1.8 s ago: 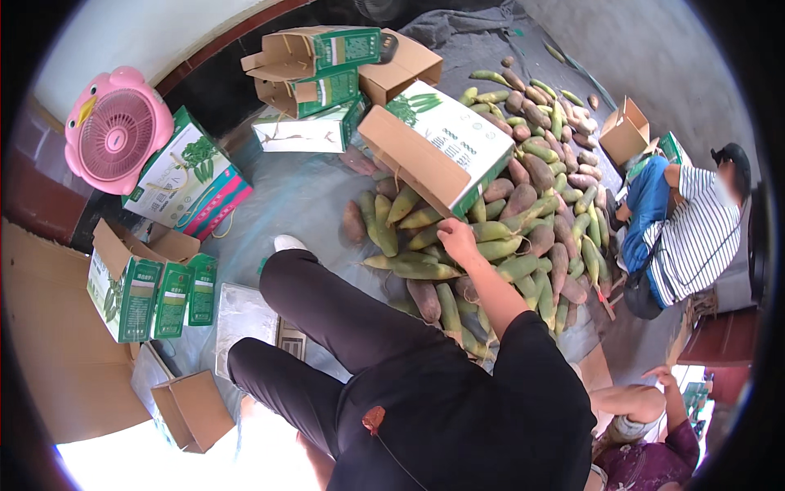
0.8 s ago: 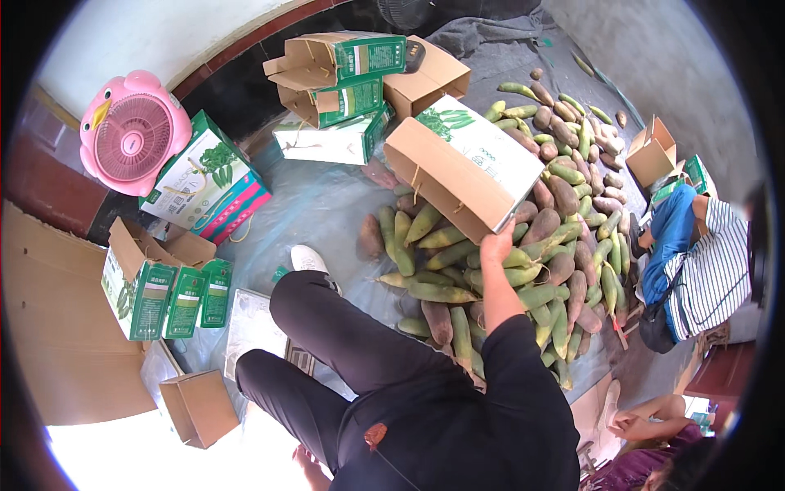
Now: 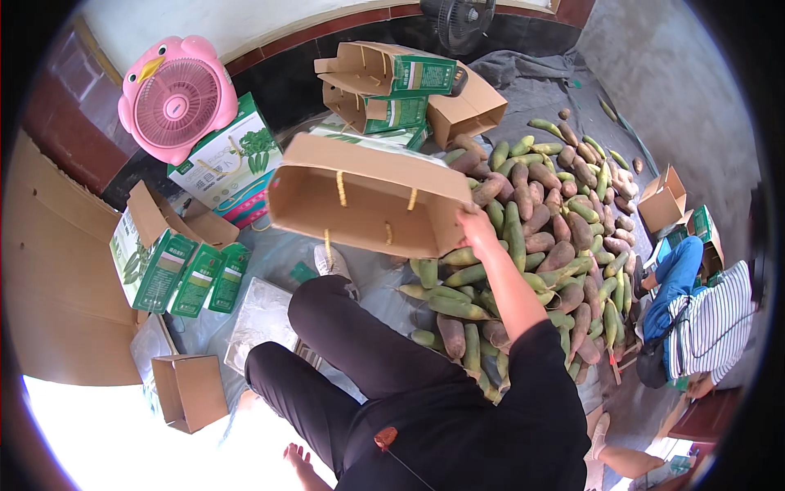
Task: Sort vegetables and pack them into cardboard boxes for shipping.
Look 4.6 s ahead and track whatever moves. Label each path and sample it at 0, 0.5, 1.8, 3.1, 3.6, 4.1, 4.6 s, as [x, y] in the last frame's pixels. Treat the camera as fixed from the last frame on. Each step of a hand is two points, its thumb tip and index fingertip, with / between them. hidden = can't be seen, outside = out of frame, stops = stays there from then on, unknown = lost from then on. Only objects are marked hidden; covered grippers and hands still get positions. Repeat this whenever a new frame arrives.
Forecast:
white and green cardboard box with yellow handles: [370, 199] [296, 205] stops
left hand: [288, 444]/[289, 443] [273, 447]/[274, 447] [298, 459]/[299, 435] outside [258, 452]/[251, 429] [253, 360]/[272, 368] [263, 361]/[269, 360]
right hand: [456, 210]/[452, 211] [359, 196]/[365, 193] [411, 316]/[409, 309] [427, 319]/[426, 316] [426, 324]/[425, 323] [430, 303]/[430, 300] [407, 269]/[406, 265]

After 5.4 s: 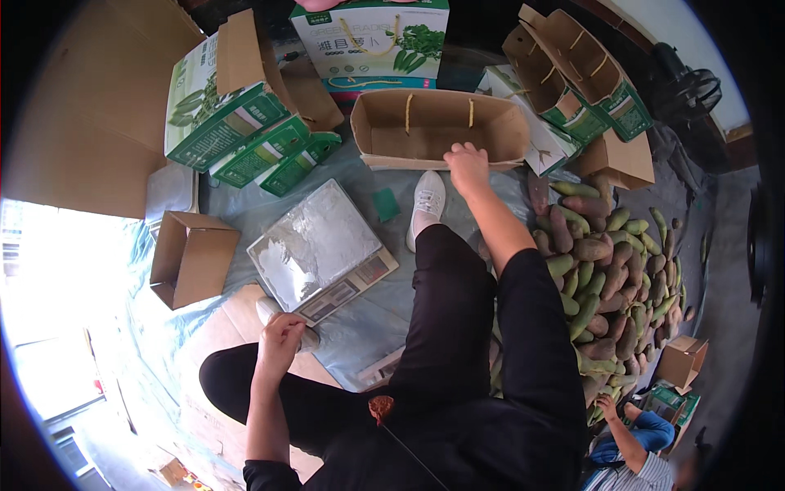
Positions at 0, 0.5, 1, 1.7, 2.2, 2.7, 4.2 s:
white and green cardboard box with yellow handles: [439, 129] [364, 171] [288, 273] [298, 262] [301, 261] [288, 264] [298, 255]
green radish: [507, 334] [507, 334] [507, 334] [507, 334] [500, 316] [522, 232] hidden
left hand: [301, 325]/[302, 322] [284, 326]/[281, 317] [288, 335]/[269, 307] [281, 321]/[278, 310] [288, 324]/[284, 304] [286, 313]/[291, 305] [286, 306]/[282, 296]
right hand: [455, 164]/[451, 165] [421, 202]/[408, 204] [316, 307]/[313, 302] [544, 316]/[549, 308] [498, 336]/[510, 315] [522, 267]/[536, 239] [551, 311]/[557, 300]

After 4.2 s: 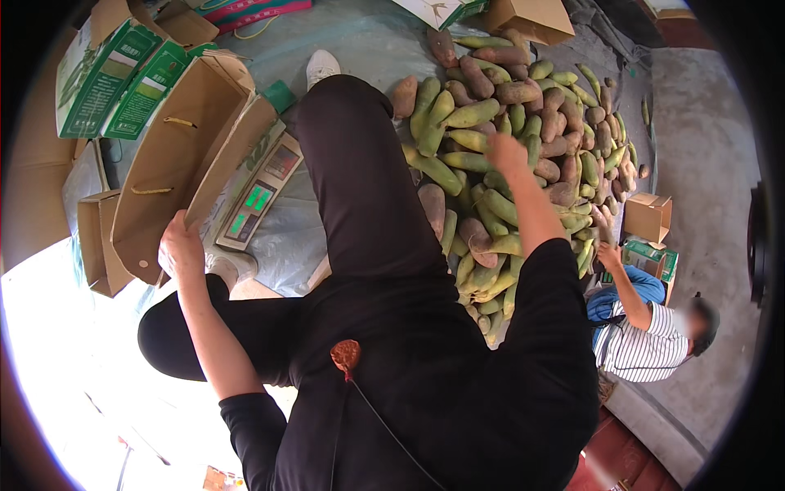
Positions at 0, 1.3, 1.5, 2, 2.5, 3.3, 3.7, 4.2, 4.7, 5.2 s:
white and green cardboard box with yellow handles: [190, 166] [189, 172] [182, 181] [182, 170] [185, 169] [189, 165] [185, 164] [176, 182] [182, 177] [182, 177]
large green radish with yellow tip: [502, 207] outside [170, 93] [218, 133] [218, 133] [218, 133] [218, 133] [218, 133] [218, 133] [213, 142]
thick dark green radish: [514, 194] [514, 194] [514, 194] [514, 194] [514, 194] [496, 187] [485, 136] [163, 129] [179, 207] [193, 190]
left hand: [194, 224]/[188, 216] [207, 234]/[209, 222] [201, 234]/[204, 230] [194, 230]/[194, 226] [192, 226]/[187, 216] [190, 233]/[187, 222] [193, 227]/[195, 220] [195, 229]/[199, 223] [204, 230]/[207, 227] [204, 229]/[205, 227]
right hand: [486, 153]/[489, 141] outside [205, 66]/[208, 25] [191, 127]/[199, 105] [476, 100]/[480, 92] [509, 194]/[510, 181] [495, 158]/[502, 133] [195, 125]/[155, 98] [181, 192]/[175, 193] [251, 115]/[250, 110]

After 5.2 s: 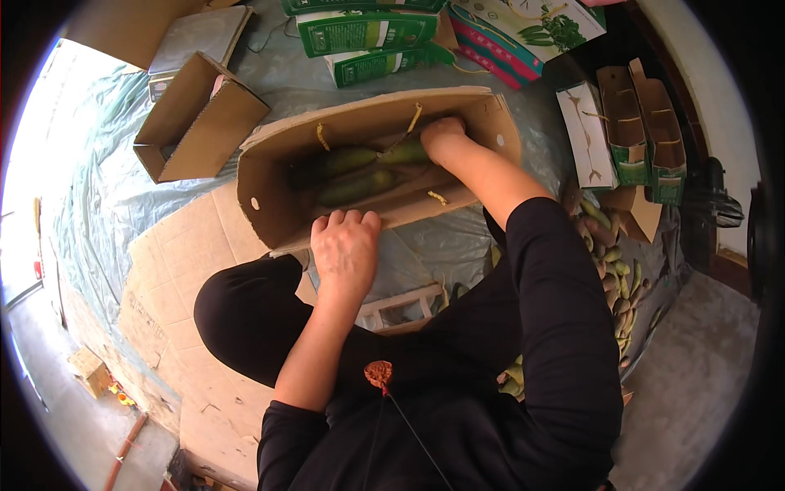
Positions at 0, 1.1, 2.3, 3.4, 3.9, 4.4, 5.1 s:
white and green cardboard box with yellow handles: [378, 166] [371, 172] [383, 153] [380, 161] [377, 176] [386, 152] [378, 152]
long tapered green radish: hidden hidden [491, 274] [553, 277] [504, 134] [416, 171] [416, 171]
left hand: [363, 232]/[366, 232] [349, 218]/[353, 213] [341, 214]/[342, 201] [350, 218]/[357, 212] [347, 216]/[349, 208] [343, 212]/[343, 196] [337, 207]/[339, 192]
right hand: [441, 151]/[438, 144] [455, 138]/[443, 107] [493, 302]/[508, 297] [567, 298]/[565, 295] [575, 204]/[562, 174] [564, 247]/[568, 232] [511, 373]/[511, 360]

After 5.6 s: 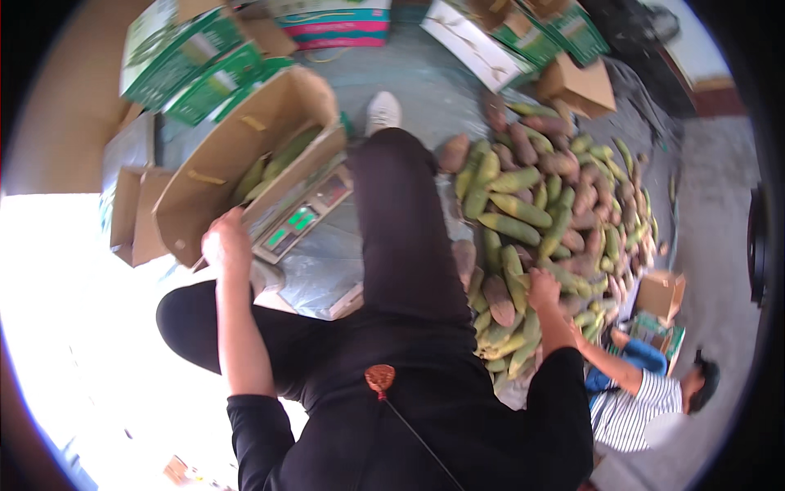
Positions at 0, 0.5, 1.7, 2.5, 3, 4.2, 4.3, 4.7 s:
smooth green radish: [515, 276] [486, 94] [243, 190] stops
plump light green radish: [515, 180] [515, 180] [515, 180] [517, 185] [534, 185] [281, 147] stops
right hand: [532, 291]/[532, 276] [498, 105]/[514, 64] [498, 193]/[498, 193] [491, 190]/[490, 193] [555, 181]/[553, 186] [266, 103]/[281, 104] [331, 82]/[339, 84] [488, 209]/[492, 211]

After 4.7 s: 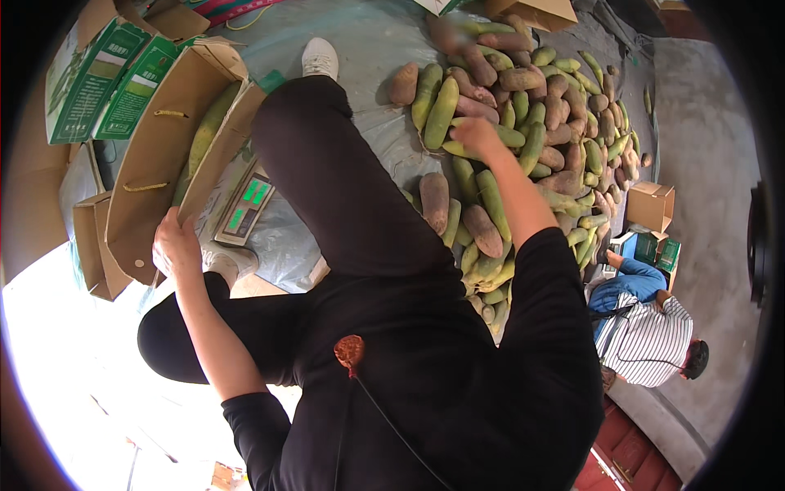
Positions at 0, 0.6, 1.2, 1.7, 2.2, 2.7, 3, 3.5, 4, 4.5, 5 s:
white and green cardboard box with yellow handles: [182, 157] [186, 152] [180, 160] [180, 163] [179, 166] [185, 169] [183, 173] [189, 169] [189, 156] [194, 145] [194, 154]
reddish-brown sweet potato: [434, 203] [440, 190] [475, 191] [329, 29] [178, 194] stops
left hand: [191, 217]/[183, 207] [197, 219]/[189, 207] [196, 227]/[182, 215] [192, 230]/[189, 226] [188, 227]/[187, 225] [194, 227]/[175, 210] [197, 224]/[173, 206] stops
right hand: [456, 137]/[461, 138] [432, 210]/[456, 183] [460, 177]/[466, 172] [372, 27]/outside [164, 155]/[156, 109] [415, 97]/[414, 81] [445, 185]/[445, 179] [425, 203]/[422, 211] [432, 211]/[433, 206] [491, 200]/[493, 197] [532, 202]/[534, 185]

